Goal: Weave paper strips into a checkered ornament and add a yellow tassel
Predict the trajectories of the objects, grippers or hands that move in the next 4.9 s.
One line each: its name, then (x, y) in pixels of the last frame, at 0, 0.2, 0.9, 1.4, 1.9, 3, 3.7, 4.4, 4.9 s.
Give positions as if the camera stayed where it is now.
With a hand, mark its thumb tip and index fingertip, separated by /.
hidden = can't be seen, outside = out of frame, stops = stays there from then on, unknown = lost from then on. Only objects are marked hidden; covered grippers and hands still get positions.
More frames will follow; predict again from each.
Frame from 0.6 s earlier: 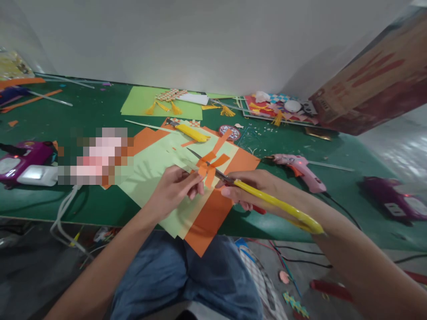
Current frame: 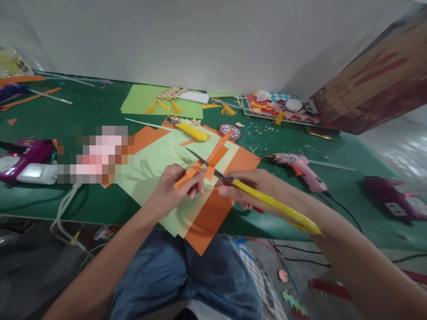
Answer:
scissors with yellow and red handles: (238, 184) (236, 184) (232, 185) (236, 182) (255, 161) (250, 165) (247, 170) (258, 162) (256, 152)
woven orange and green paper strips: (202, 172) (202, 171) (200, 167) (203, 167) (205, 175) (212, 178) (212, 181) (215, 176) (209, 170)
left hand: (209, 175)/(198, 196) (205, 175)/(198, 194) (206, 170)/(198, 192) (206, 168)/(200, 191) (216, 179)/(192, 190) (211, 179)/(193, 192) (214, 183)/(198, 198) (205, 159)/(209, 200) (210, 172)/(200, 178)
right hand: (215, 191)/(223, 199) (213, 188)/(225, 200) (209, 188)/(221, 198) (219, 187)/(228, 194) (225, 174)/(223, 164) (222, 173)/(227, 163) (217, 177)/(225, 168) (220, 170)/(233, 164) (232, 165)/(240, 154)

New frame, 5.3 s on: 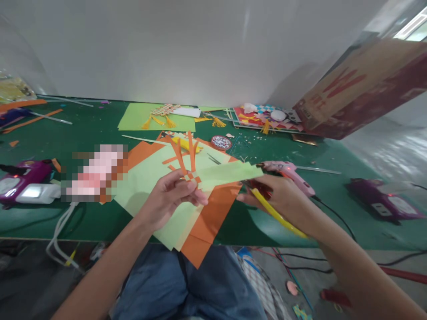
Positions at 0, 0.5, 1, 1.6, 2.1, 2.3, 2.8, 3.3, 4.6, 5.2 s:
scissors with yellow and red handles: (256, 192) (255, 209) (252, 210) (254, 210) (252, 210) (247, 208) (233, 209) (232, 208) (231, 208) (228, 202)
left hand: (200, 184)/(189, 188) (197, 180)/(187, 188) (198, 185)/(190, 191) (198, 181)/(193, 176) (197, 181)/(191, 179) (203, 184)/(198, 186) (198, 181)/(193, 184) (197, 180)/(191, 185) (198, 179)/(193, 192) (197, 179)/(190, 190)
right hand: (235, 196)/(247, 195) (231, 211)/(236, 205) (232, 215)/(234, 204) (232, 214)/(236, 218) (230, 218)/(234, 219) (225, 215)/(234, 220) (211, 211)/(218, 213) (210, 212)/(216, 215) (209, 210)/(220, 217) (208, 207)/(215, 212)

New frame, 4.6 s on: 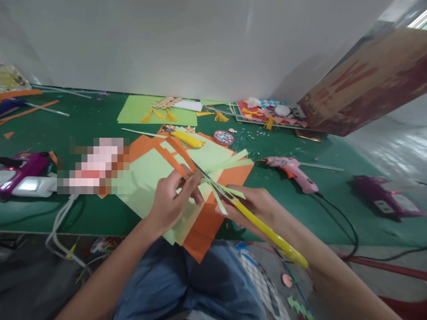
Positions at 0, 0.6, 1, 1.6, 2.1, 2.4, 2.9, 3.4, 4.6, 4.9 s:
scissors with yellow and red handles: (236, 203) (233, 197) (232, 196) (229, 198) (247, 182) (236, 185) (215, 178) stops
woven orange and green paper strips: (197, 173) (192, 171) (192, 172) (191, 171) (191, 169) (190, 167) (200, 142) (199, 145) (191, 142) (197, 152)
left hand: (202, 173)/(196, 186) (200, 173)/(193, 184) (199, 177)/(198, 186) (196, 179)/(198, 183) (195, 169)/(196, 180) (197, 171)/(189, 184) (207, 145)/(202, 157) (204, 155)/(205, 155) (197, 141)/(189, 153) (204, 153)/(199, 162)
right hand: (213, 204)/(223, 212) (211, 202)/(218, 207) (211, 202)/(218, 208) (208, 200)/(226, 208) (228, 180)/(232, 183) (226, 186)/(229, 183) (220, 177)/(214, 171) (204, 142)/(209, 152) (210, 139)/(213, 158) (203, 149)/(200, 155)

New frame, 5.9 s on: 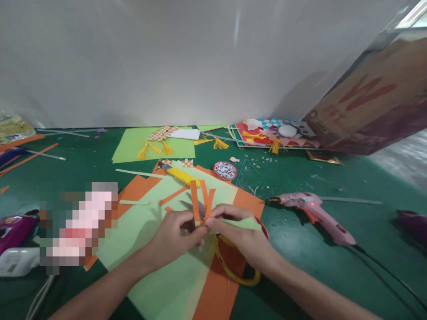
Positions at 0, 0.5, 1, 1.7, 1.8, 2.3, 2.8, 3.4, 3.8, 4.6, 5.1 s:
scissors with yellow and red handles: (222, 238) (222, 238) (222, 238) (222, 238) (222, 238) (222, 238) (222, 238) (222, 238) (222, 238) (226, 231) (268, 228)
woven orange and green paper strips: (202, 221) (210, 229) (199, 210) (185, 197) (189, 201) (214, 227) (207, 221) (207, 221) (190, 204) (184, 201) (186, 203)
left hand: (207, 228)/(205, 237) (208, 211)/(215, 245) (210, 215)/(199, 218) (192, 202)/(185, 190) (196, 208)/(189, 195) (213, 235)/(213, 242) (207, 224)/(204, 240) (205, 226)/(201, 241) (197, 206)/(191, 219) (196, 204)/(187, 215) (197, 208)/(195, 215)
right hand: (205, 220)/(211, 228) (215, 223)/(217, 225) (218, 210)/(214, 186) (244, 210)/(241, 217) (250, 205)/(242, 211) (205, 206)/(213, 211) (217, 202)/(218, 209) (209, 211)/(214, 220) (266, 187)/(266, 206) (235, 244)/(226, 220) (273, 235)/(254, 219)

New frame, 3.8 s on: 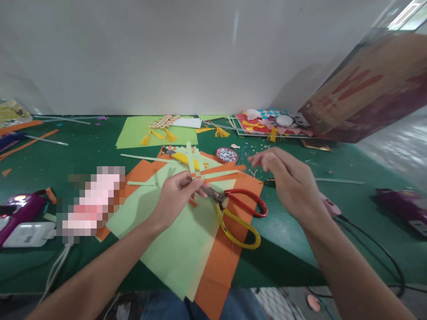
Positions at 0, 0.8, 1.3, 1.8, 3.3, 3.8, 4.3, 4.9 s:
scissors with yellow and red handles: (225, 204) (228, 204) (266, 198) (267, 206) (262, 203) stops
left hand: (205, 177)/(198, 190) (204, 175)/(195, 186) (205, 177)/(202, 186) (211, 183)/(205, 191) (213, 187)/(207, 194) stops
right hand: (268, 155)/(268, 172) (237, 213)/(229, 194) (271, 202)/(254, 192) (253, 217)/(251, 202) (251, 217)/(245, 202) (252, 214)/(245, 199) (250, 214)/(243, 197) (249, 216)/(241, 202)

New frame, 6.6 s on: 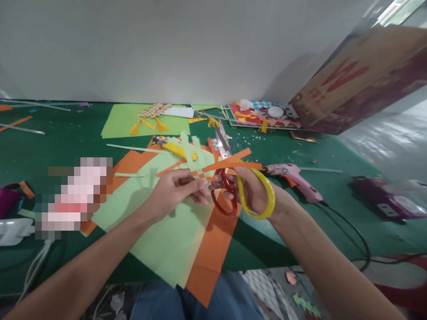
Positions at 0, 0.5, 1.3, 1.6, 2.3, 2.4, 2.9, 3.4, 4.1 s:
scissors with yellow and red handles: (236, 176) (229, 174) (275, 155) (288, 189) (254, 198) (253, 198) (250, 196) stops
woven orange and green paper strips: (199, 172) (199, 173) (201, 170) (195, 162) (197, 165) stops
left hand: (209, 181)/(203, 191) (213, 181)/(203, 192) (200, 168)/(196, 178) (196, 164)/(188, 171) (203, 171)/(198, 181) (203, 172)/(196, 182) (203, 173)/(197, 183) (204, 174)/(199, 182) (204, 173)/(201, 180)
right hand: (228, 166)/(221, 173) (206, 179)/(216, 180) (253, 154)/(261, 151) (266, 191)/(262, 184) (233, 209)/(243, 205) (232, 210)/(242, 206) (231, 206)/(235, 202) stops

